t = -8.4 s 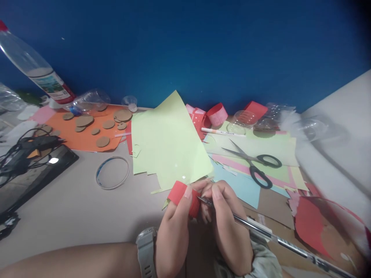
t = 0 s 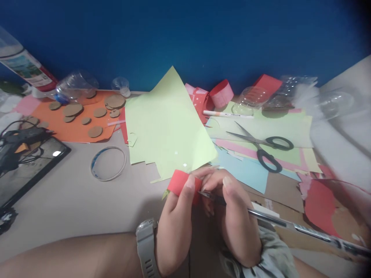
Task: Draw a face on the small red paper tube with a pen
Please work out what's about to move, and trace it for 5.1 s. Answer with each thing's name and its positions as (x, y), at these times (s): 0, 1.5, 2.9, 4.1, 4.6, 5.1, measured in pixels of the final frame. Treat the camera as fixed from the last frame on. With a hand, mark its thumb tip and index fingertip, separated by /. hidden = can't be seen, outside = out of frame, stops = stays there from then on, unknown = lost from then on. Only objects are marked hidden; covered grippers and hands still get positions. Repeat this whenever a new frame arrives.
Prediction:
black and clear pen: (271, 220) (262, 219) stops
left hand: (197, 168)/(211, 192) (189, 169)/(201, 208) (190, 172)/(207, 204) (191, 172)/(212, 196) (191, 171)/(203, 207) unknown
right hand: (222, 172)/(207, 200) (222, 168)/(210, 192) (218, 167)/(209, 191) (218, 167)/(209, 191) (215, 169)/(207, 191) (220, 167)/(208, 191)

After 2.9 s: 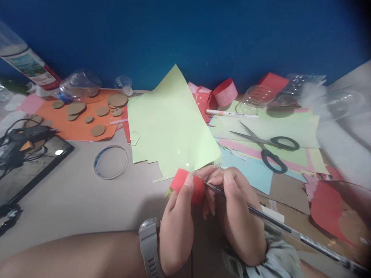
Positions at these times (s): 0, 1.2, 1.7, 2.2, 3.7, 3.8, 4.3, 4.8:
left hand: (193, 172)/(210, 204) (194, 171)/(215, 196) (194, 170)/(206, 207) unknown
right hand: (222, 167)/(213, 191) (222, 166)/(213, 191) (219, 168)/(210, 191) (224, 166)/(211, 190) (218, 171)/(207, 195) (219, 170)/(208, 194) (220, 170)/(208, 192) (217, 174)/(206, 196)

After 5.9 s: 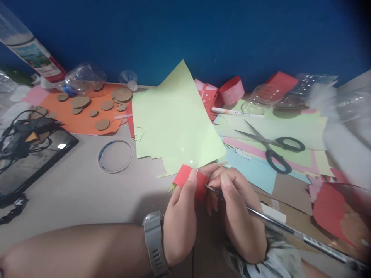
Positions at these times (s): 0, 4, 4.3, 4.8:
black and clear pen: (271, 222) (253, 242) (264, 231) (267, 226)
right hand: (219, 173)/(210, 195) (196, 190)/(210, 220) (214, 182)/(208, 206) (218, 177)/(212, 200)

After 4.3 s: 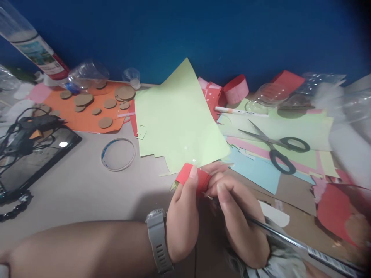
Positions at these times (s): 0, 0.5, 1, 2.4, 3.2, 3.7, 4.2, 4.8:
black and clear pen: (270, 230) (273, 226) (279, 224) (285, 219) (282, 218) (276, 221) (283, 217) (285, 217)
right hand: (218, 180)/(211, 205) (222, 176)/(215, 199) (225, 174)/(216, 196) (232, 166)/(218, 190) (228, 170)/(219, 196) (223, 173)/(217, 203) (232, 174)/(220, 203) (240, 163)/(223, 187)

